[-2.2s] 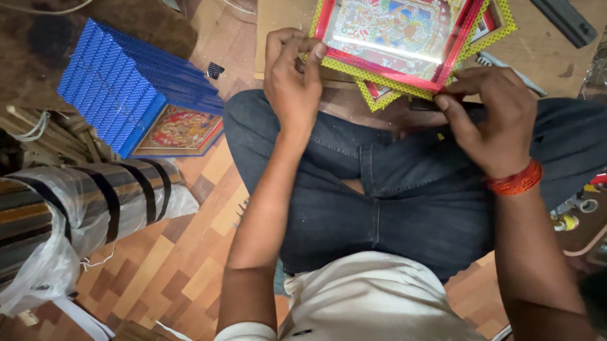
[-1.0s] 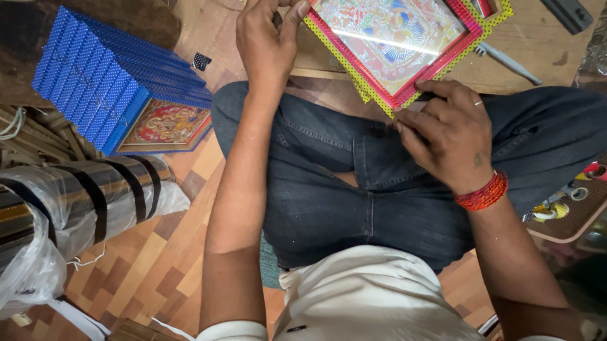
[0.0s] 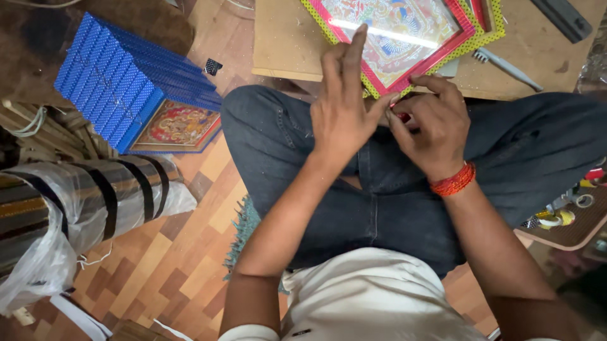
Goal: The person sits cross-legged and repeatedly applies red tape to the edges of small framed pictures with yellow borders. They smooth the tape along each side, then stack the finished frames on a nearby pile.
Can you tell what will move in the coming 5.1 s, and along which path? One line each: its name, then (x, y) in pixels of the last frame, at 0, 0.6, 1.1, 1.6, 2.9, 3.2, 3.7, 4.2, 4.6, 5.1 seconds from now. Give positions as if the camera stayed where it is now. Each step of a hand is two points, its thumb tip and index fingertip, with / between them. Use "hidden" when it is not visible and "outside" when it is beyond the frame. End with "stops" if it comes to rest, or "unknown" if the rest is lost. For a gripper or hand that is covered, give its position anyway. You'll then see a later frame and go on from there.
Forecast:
yellow-bordered picture frame with red trim: (391, 24) (389, 30) (386, 21) (372, 15) hidden hidden hidden hidden hidden hidden
yellow-bordered picture frame with red trim: (484, 19) (484, 19) (484, 19) (484, 19) (406, 7) (414, 12) (413, 20) stops
small roll of red tape: (402, 117) (407, 114) (451, 56) (414, 107) (401, 102) (406, 106) hidden hidden hidden (404, 115)
left hand: (394, 95)/(361, 31) (371, 121)/(390, 81) (360, 131)/(360, 97) (322, 83)/(311, 70) (331, 70)/(331, 60) (373, 102)/(370, 85) (375, 96)/(368, 94) (336, 31)/(331, 29) (339, 31)/(332, 25) (353, 42)/outside
right hand: (393, 110)/(399, 106) (400, 110)/(404, 104) (455, 60)/(472, 53) (418, 102)/(421, 96) (403, 112)/(414, 94) (405, 113)/(419, 97) (395, 121)/(401, 118) (399, 116)/(397, 105) stops

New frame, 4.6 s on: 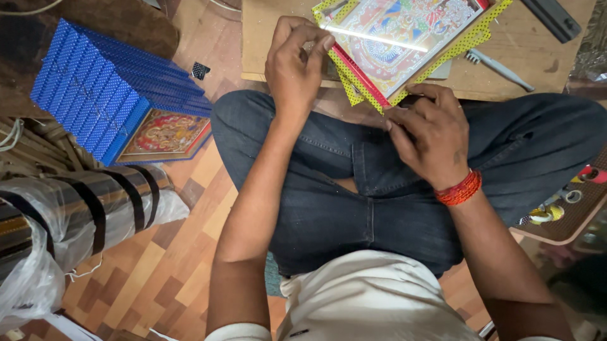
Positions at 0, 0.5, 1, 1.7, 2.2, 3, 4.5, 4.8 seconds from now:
yellow-bordered picture frame with red trim: (406, 33) (408, 31) (411, 37) (406, 31) (403, 39) (399, 43) (399, 32) (392, 29)
small roll of red tape: hidden (398, 121) (399, 119) (482, 31) (426, 117) hidden (408, 122) (402, 113)
left hand: (331, 36)/(323, 30) (345, 47)/outside (366, 117)/(374, 82) (351, 124)/(359, 103) (321, 60)/(319, 48) (381, 98)/(379, 101) (353, 50)/(306, 9) (389, 89)/(369, 32)
right hand: (392, 123)/(389, 110) (391, 119)/(390, 110) (393, 119)/(398, 114) (482, 32)/(503, 27) (432, 118)/(444, 111) (394, 132)/(405, 132) (396, 119)/(404, 112) (395, 111)/(402, 104)

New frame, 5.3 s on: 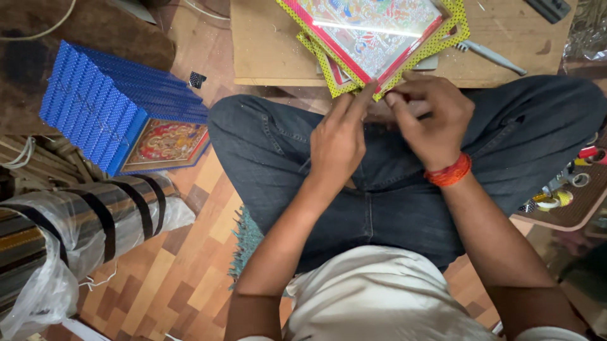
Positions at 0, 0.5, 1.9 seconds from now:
yellow-bordered picture frame with red trim: (370, 21) (368, 21) (370, 39)
small roll of red tape: (407, 87) (424, 69) hidden
left hand: (357, 117)/(372, 78) (329, 100)/(326, 86) (301, 62)/(296, 62)
right hand: (395, 96)/(405, 85) (429, 64)/(439, 60) (382, 118)/(383, 108)

